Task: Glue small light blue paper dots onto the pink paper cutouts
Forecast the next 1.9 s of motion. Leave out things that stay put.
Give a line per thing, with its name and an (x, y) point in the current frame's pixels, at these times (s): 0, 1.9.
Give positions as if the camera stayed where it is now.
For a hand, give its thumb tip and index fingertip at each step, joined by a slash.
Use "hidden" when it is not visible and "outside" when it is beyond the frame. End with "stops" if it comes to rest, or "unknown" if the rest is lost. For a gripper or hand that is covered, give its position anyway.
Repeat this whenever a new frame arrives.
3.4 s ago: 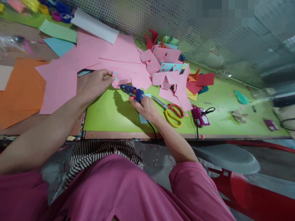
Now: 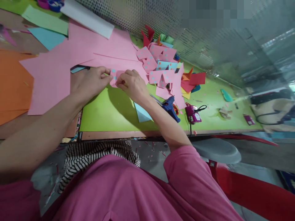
right hand: (119, 83)/(118, 85) (165, 95)/(162, 97)

